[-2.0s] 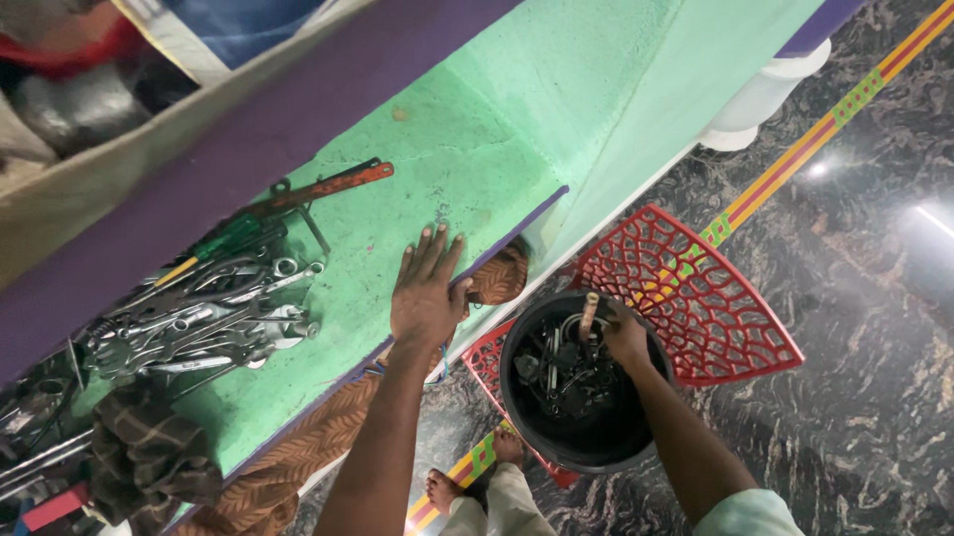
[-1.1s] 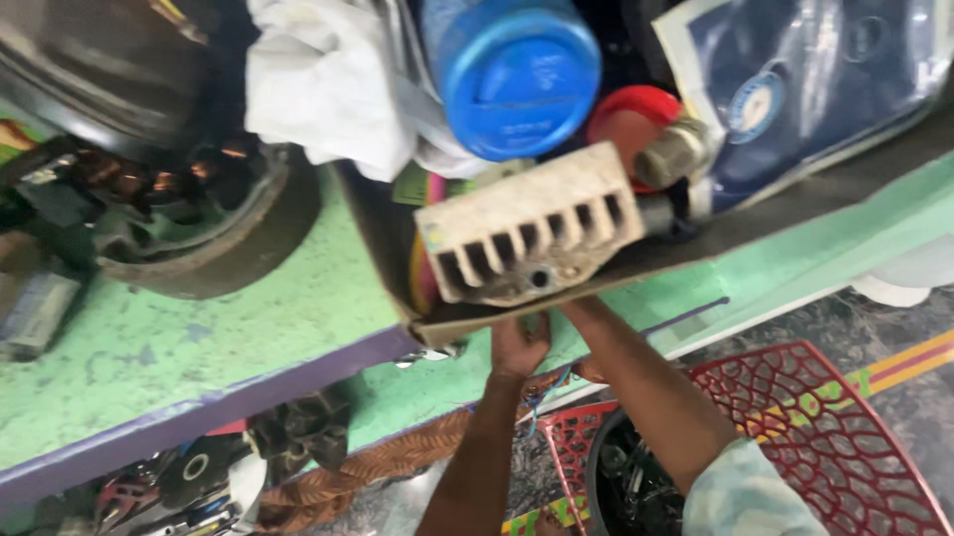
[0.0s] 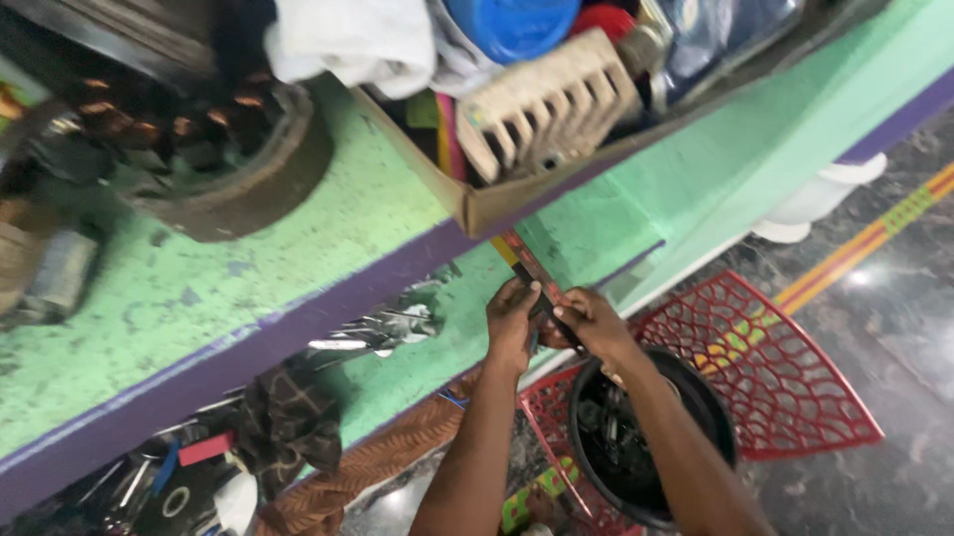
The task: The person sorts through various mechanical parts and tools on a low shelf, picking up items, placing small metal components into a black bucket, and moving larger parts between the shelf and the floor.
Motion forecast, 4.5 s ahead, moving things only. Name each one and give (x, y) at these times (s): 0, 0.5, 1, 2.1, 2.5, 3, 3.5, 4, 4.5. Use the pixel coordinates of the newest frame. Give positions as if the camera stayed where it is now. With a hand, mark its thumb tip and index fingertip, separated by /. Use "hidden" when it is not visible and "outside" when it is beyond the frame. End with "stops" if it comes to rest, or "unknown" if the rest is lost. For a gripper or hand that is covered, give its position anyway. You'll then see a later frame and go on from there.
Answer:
rusty red hacksaw blade: (540, 278) (650, 392) (711, 449) (686, 379) stops
yellow and black hacksaw blade: (525, 277) (626, 375) (689, 442) hidden hidden hidden hidden hidden hidden
dark checked rag: (291, 424) (291, 424) (291, 424) (291, 424) (291, 424) (291, 424) (285, 438) (409, 384) (555, 242)
left hand: (535, 287)/(533, 280) (638, 424)/(629, 421) (691, 485)/(688, 491) (660, 445)/(658, 444) (630, 428)/(624, 427) (455, 386)/(460, 393) (330, 480)/(269, 477) (411, 450)/(386, 420) (397, 417)/(397, 416)
right hand: (557, 310)/(557, 309) (626, 461)/(622, 464) (694, 510)/(690, 492) (690, 402)/(691, 381) (644, 441)/(634, 425) (490, 384)/(484, 366) (307, 445)/(302, 396) (412, 409)/(416, 374) (510, 261)/(517, 235)

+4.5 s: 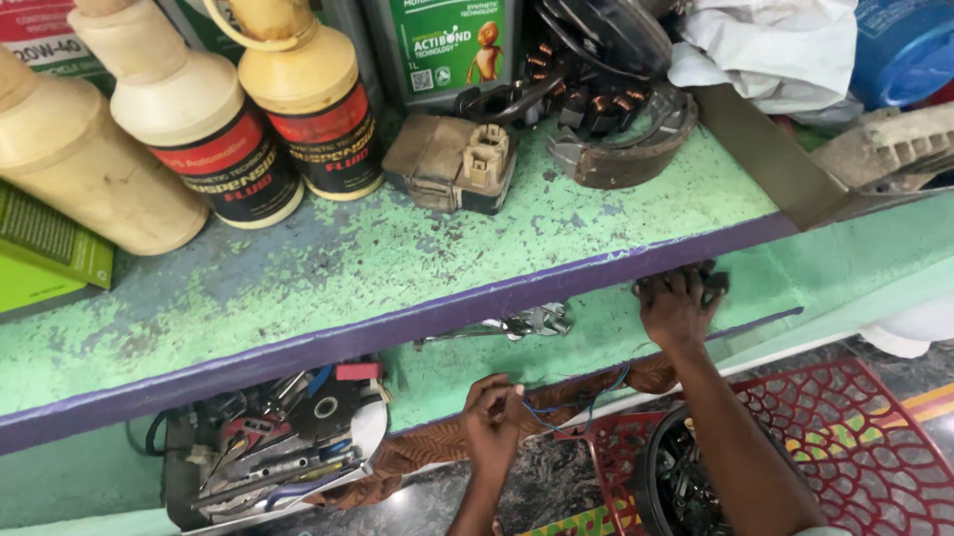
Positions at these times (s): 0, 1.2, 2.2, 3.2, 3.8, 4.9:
green screwdriver with thin metal keys: hidden hidden (665, 390) (698, 494) hidden hidden
bunch of open-ended spanners: (514, 323) (514, 323) (514, 323) (514, 323) (514, 323) (477, 331)
left hand: (518, 390)/(516, 389) (593, 339)/(568, 326) (628, 389)/(616, 360) (692, 495)/(674, 513) (674, 484)/(670, 489) (459, 359)/(460, 354)
right hand: (639, 289)/(650, 268) (608, 246)/(615, 229) (658, 364)/(647, 365) (704, 498)/(689, 494) (711, 504)/(698, 494) (477, 358)/(475, 310)

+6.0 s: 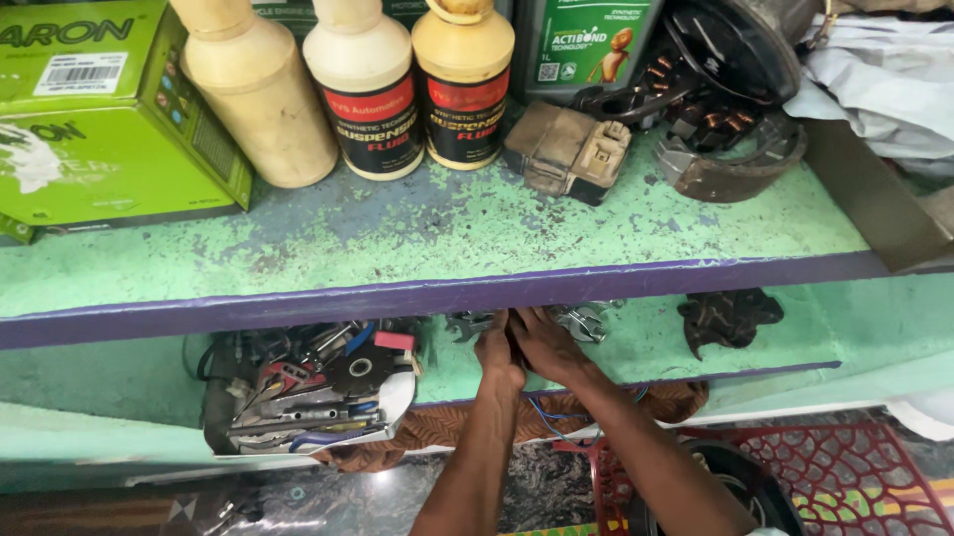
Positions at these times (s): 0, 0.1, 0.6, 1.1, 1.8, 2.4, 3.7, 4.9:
bunch of open-ended spanners: (529, 322) (529, 323) (521, 328) (521, 318) (520, 313) (552, 309) (756, 521) (711, 500)
left hand: (502, 308)/(509, 315) (505, 307)/(509, 311) (481, 311)/(491, 313) (471, 317)/(491, 318) (496, 326)/(499, 329) (535, 339)/(513, 307) (718, 506)/(730, 533) (697, 530)/(672, 520)
right hand: (524, 349)/(510, 315) (520, 349)/(509, 316) (522, 349)/(511, 314) (515, 326)/(504, 298) (526, 311)/(511, 299) (531, 287)/(530, 277) (733, 520)/(731, 510) (700, 506)/(693, 495)

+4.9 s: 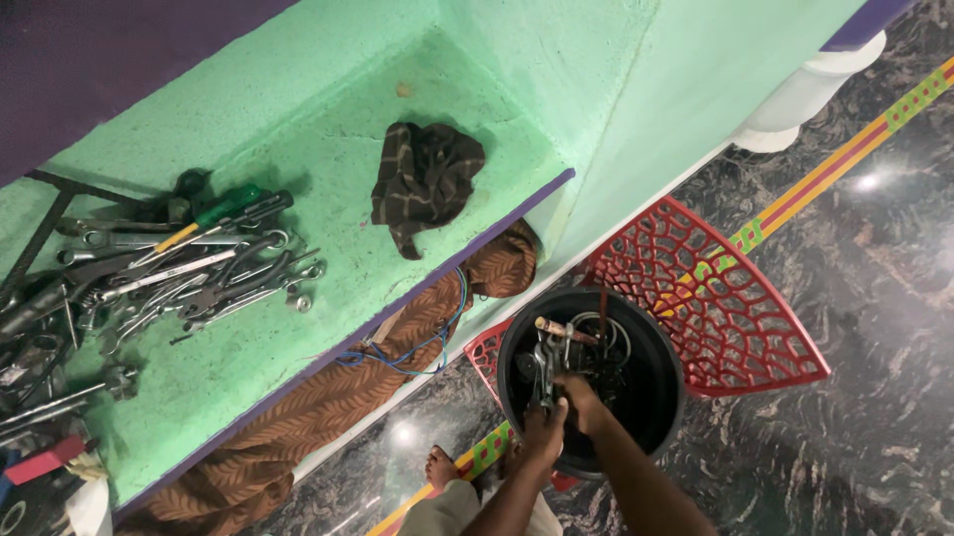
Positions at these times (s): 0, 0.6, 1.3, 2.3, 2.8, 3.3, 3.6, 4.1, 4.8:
bunch of open-ended spanners: (546, 375) (530, 413) stops
bunch of long ring spanners: (238, 286) (238, 286) (238, 286) (238, 286) (245, 309) (252, 332) (256, 346) stops
left hand: (560, 403)/(546, 403) (531, 403)/(534, 406) (209, 425)/(195, 413) (152, 416)/(140, 396) (149, 404)/(169, 408) (182, 394)/(173, 388) (170, 396)/(158, 379) (174, 396)/(169, 381) (149, 411)/(151, 404)
right hand: (553, 379)/(547, 371) (575, 374)/(570, 370) (335, 374)/(324, 353) (216, 401)/(210, 377) (195, 369)/(183, 335) (185, 370)/(192, 347) (197, 373)/(193, 350) (218, 373)/(208, 343) (218, 386)/(200, 349)

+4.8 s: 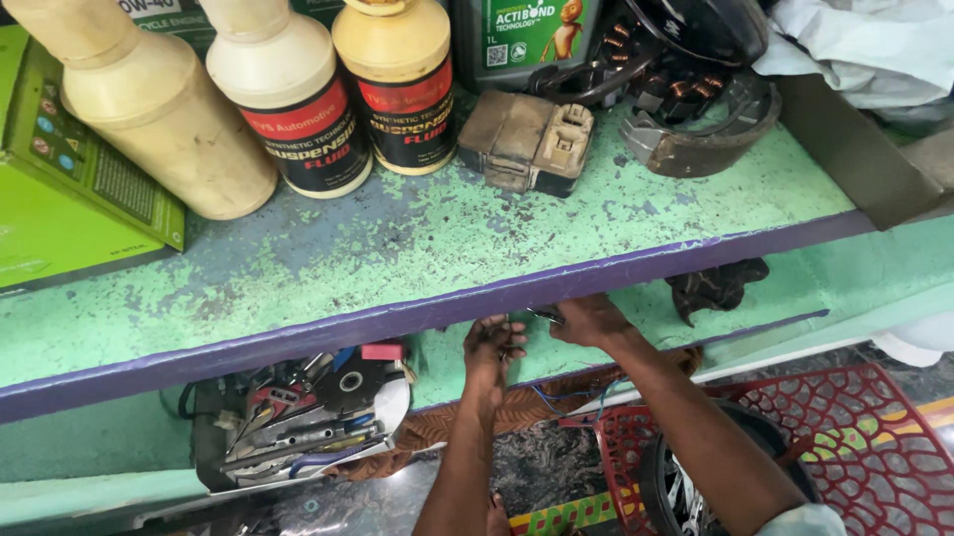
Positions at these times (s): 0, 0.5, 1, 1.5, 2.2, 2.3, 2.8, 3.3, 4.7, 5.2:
bunch of long ring spanners: (559, 316) (572, 317) (581, 318) (594, 368) (703, 435) (724, 446) (770, 512) (765, 525) (747, 493) (741, 472)
handful of small metal sockets and bits: (504, 348) (504, 346) (506, 351) (525, 335) (637, 395) (658, 406) (722, 478) (739, 501) hidden hidden
left hand: (503, 324)/(504, 320) (504, 326)/(509, 321) (499, 322)/(508, 314) (521, 319)/(527, 314) (643, 370)/(661, 356) (668, 386)/(684, 371) (728, 458)/(732, 458) (746, 484)/(747, 495) (723, 479)/(723, 491) (723, 454)/(721, 459)
right hand: (555, 332)/(548, 299) (555, 323)/(549, 286) (560, 297)/(561, 287) (580, 363)/(560, 344) (697, 417)/(682, 407) (718, 428)/(707, 416) (766, 503)/(752, 500) (760, 511)/(753, 502) (754, 489)/(762, 473) (748, 492)/(740, 480)

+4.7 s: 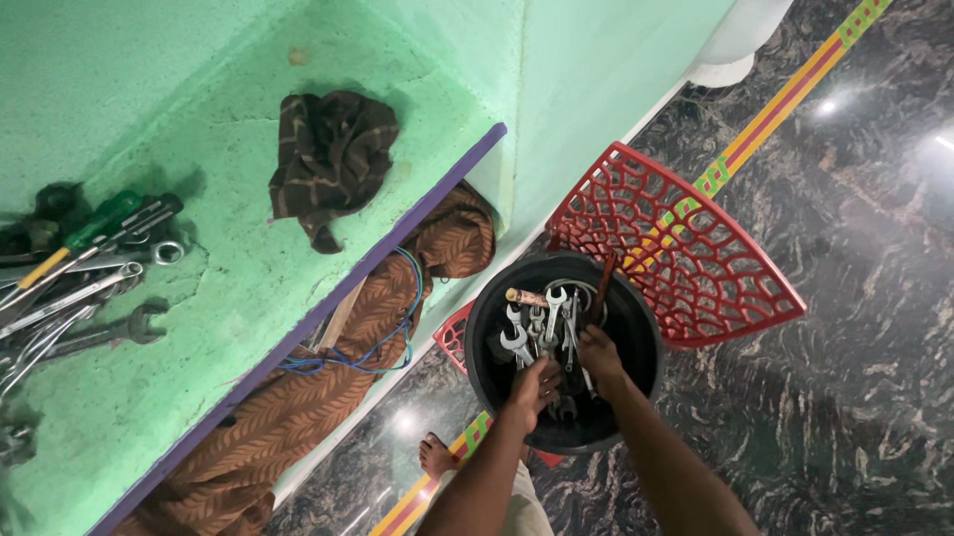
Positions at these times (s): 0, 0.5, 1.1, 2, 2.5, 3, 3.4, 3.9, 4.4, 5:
bunch of long ring spanners: (575, 350) (562, 333) (562, 333) hidden hidden hidden hidden hidden hidden hidden
left hand: (543, 356)/(556, 361) (482, 365)/(490, 366) (96, 471)/(116, 460) outside/(22, 436) outside outside/(9, 437) outside/(15, 439) outside outside outside
right hand: (577, 344)/(582, 319) (545, 371)/(541, 358) (203, 443)/(189, 422) (6, 403)/outside (49, 394)/(33, 367) (10, 421)/(10, 395) outside (30, 420)/(5, 405) (28, 410)/(21, 397) (101, 356)/(114, 353)

